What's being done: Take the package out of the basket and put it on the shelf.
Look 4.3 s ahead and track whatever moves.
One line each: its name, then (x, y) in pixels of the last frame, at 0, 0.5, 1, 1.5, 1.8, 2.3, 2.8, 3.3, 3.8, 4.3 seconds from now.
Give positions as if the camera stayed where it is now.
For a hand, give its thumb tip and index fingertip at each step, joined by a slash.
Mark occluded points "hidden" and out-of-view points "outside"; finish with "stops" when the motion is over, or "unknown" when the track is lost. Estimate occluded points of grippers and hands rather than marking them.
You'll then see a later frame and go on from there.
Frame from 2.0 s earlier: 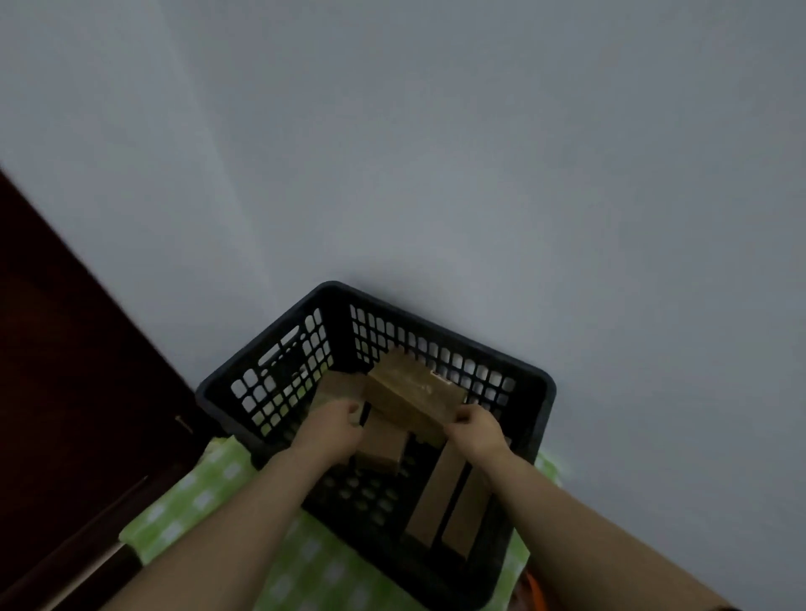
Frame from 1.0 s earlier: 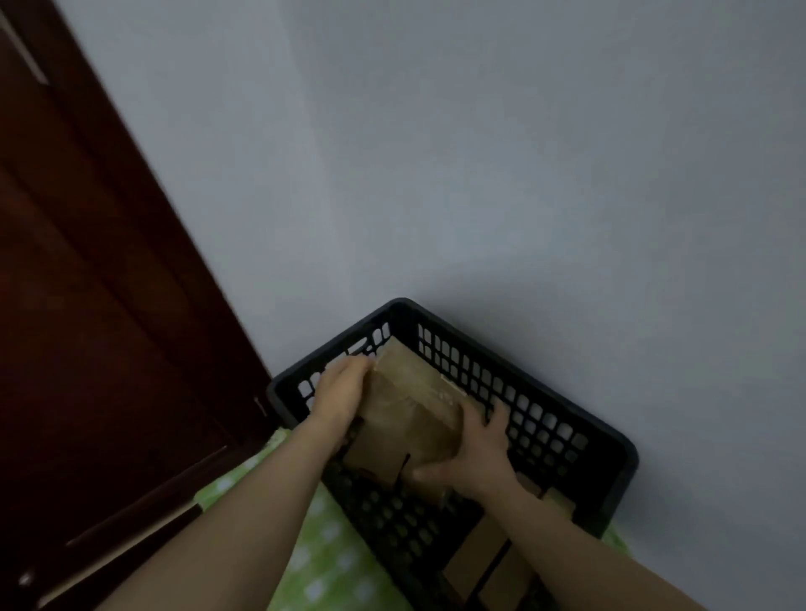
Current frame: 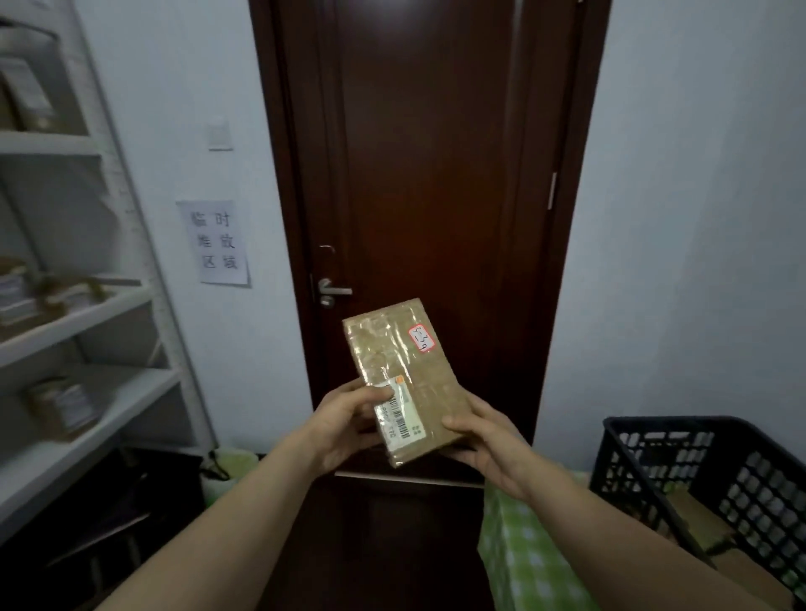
tape-wrapped brown box with small barcode label: (403, 380) (363, 396) (332, 404) (260, 469) (235, 513) (179, 522) (131, 446) (159, 383) (147, 361) (132, 368)
left hand: (394, 399)/(397, 390) (301, 401)/(306, 389) (277, 419)/(267, 405) (199, 489)/(189, 485) (193, 525)/(163, 505) (138, 548)/(109, 521) (98, 454)/(86, 429) (122, 401)/(94, 395) (76, 399)/(51, 399) (68, 415)/(42, 419)
right hand: (438, 428)/(438, 392) (417, 395)/(410, 361) (381, 397)/(374, 375) (313, 440)/(303, 415) (279, 473)/(272, 431) (209, 510)/(192, 467) (130, 455)/(121, 430) (159, 389)/(150, 375) (150, 367)/(141, 349) (135, 376)/(122, 360)

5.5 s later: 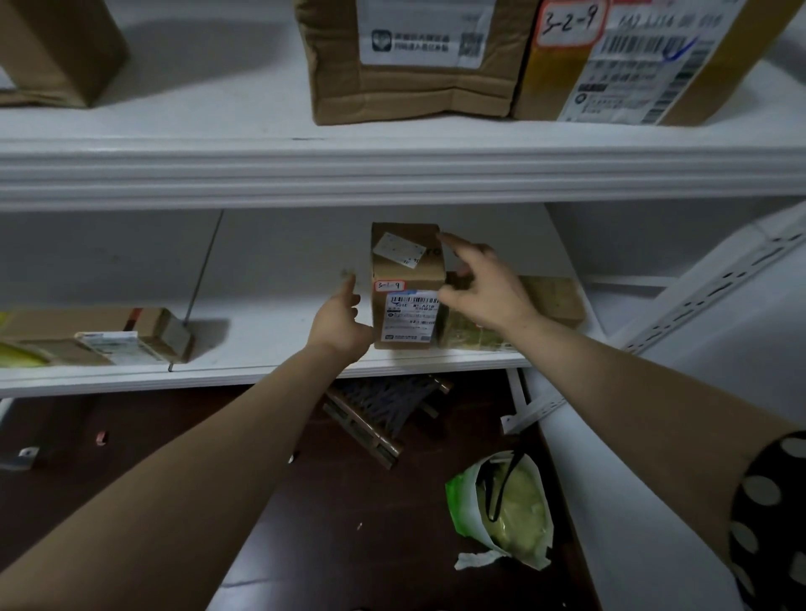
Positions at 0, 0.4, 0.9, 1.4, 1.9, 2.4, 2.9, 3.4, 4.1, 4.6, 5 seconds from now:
narrow brown box with 3-1-9 sticker: (407, 286) (393, 312) (368, 444) hidden hidden hidden hidden hidden hidden hidden hidden
left hand: (379, 329)/(347, 272) (373, 331)/(364, 277) (341, 534)/(286, 359) unknown
right hand: (438, 288)/(440, 228) (410, 303)/(414, 254) (418, 390)/(410, 302) unknown

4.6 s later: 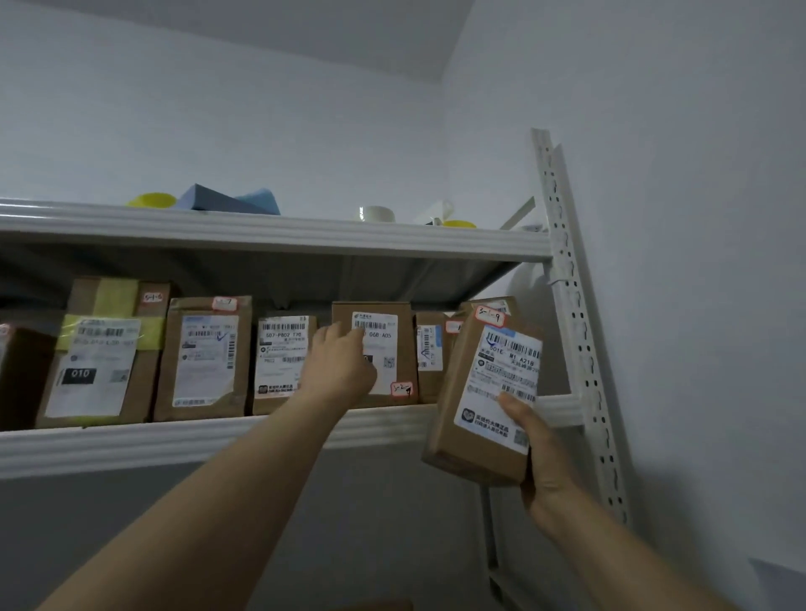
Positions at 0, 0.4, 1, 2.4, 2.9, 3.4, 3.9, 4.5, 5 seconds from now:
narrow brown box with 3-1-9 sticker: (487, 396) (495, 383) (508, 411) (375, 352) (369, 347) (374, 348) (377, 372) stops
brown box with 060 label and lower corner sticker: (375, 353) (373, 356) (384, 351) (288, 553) (315, 528) (333, 524) (310, 602) outside outside
left hand: (358, 359)/(357, 318) (371, 312)/(361, 280) (409, 331)/(384, 284) (317, 541)/(327, 387) (342, 497)/(353, 367) (360, 479)/(359, 387) (321, 574)/(310, 427) outside outside
right hand: (496, 402)/(482, 396) (497, 386)/(487, 381) (527, 416)/(510, 409) (366, 357)/(400, 334) (374, 348)/(380, 337) (374, 382)/(373, 353) (328, 476)/(327, 455) outside outside

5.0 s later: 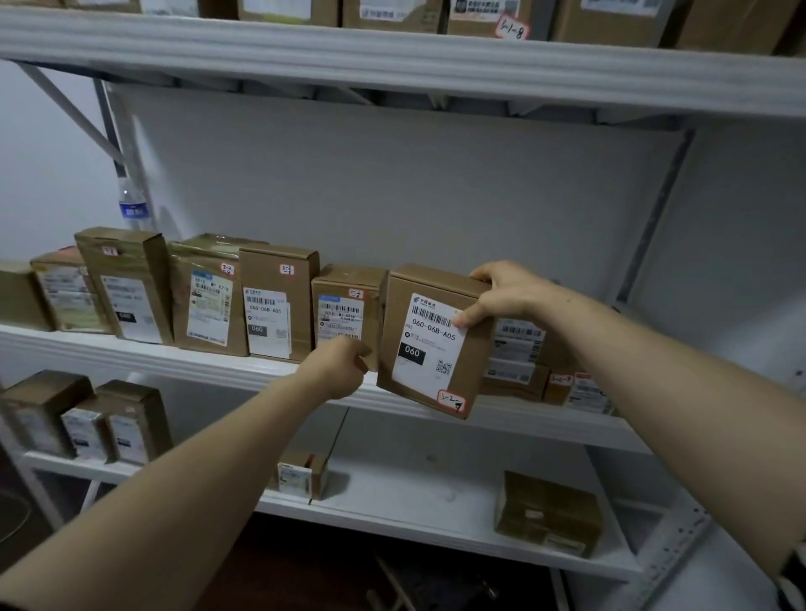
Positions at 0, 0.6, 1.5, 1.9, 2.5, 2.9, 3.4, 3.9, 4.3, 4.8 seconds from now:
brown box with 060 label and lower corner sticker: (433, 341) (441, 352) (501, 469) (525, 499) (465, 442) (418, 340) (418, 328) (424, 328) (425, 325) (419, 320)
left hand: (354, 365)/(367, 347) (373, 379)/(391, 378) (448, 462)/(443, 450) (476, 483)/(465, 469) (423, 435)/(404, 434) (373, 367)/(373, 366) (382, 375)/(387, 369) (363, 282)/(371, 237) (348, 294)/(369, 249) (354, 304)/(369, 269)
right hand: (450, 320)/(466, 275) (462, 326)/(482, 285) (531, 454)/(528, 414) (556, 479)/(548, 430) (477, 430)/(462, 382) (420, 319)/(418, 266) (417, 311)/(418, 269) (430, 315)/(428, 276) (432, 313)/(429, 279) (425, 309)/(421, 279)

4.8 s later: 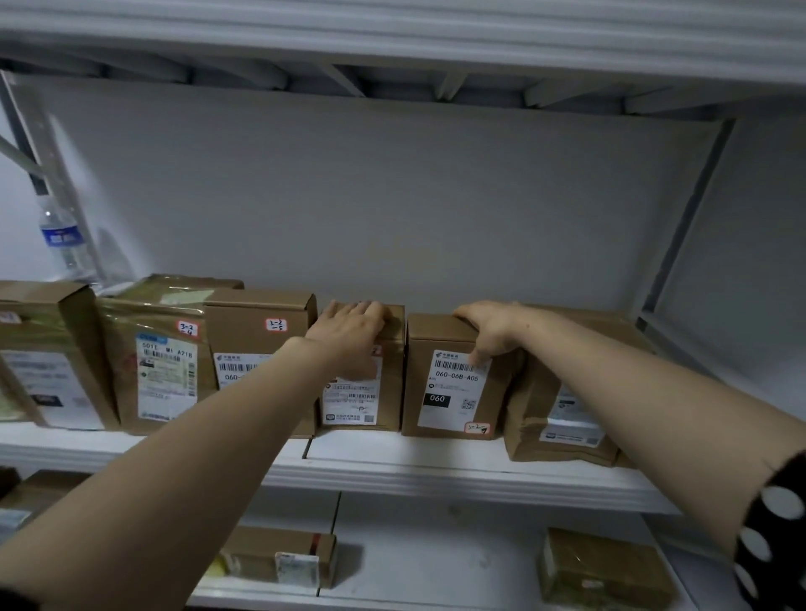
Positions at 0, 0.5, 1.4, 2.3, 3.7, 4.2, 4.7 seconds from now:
small brown box with blue-and-white label: (360, 372) (361, 372) (352, 387) stops
left hand: (370, 363)/(385, 312) (378, 374)/(392, 311) (430, 381)/(459, 292) unknown
right hand: (464, 363)/(451, 319) (462, 366)/(450, 314) (481, 386)/(502, 301) unknown

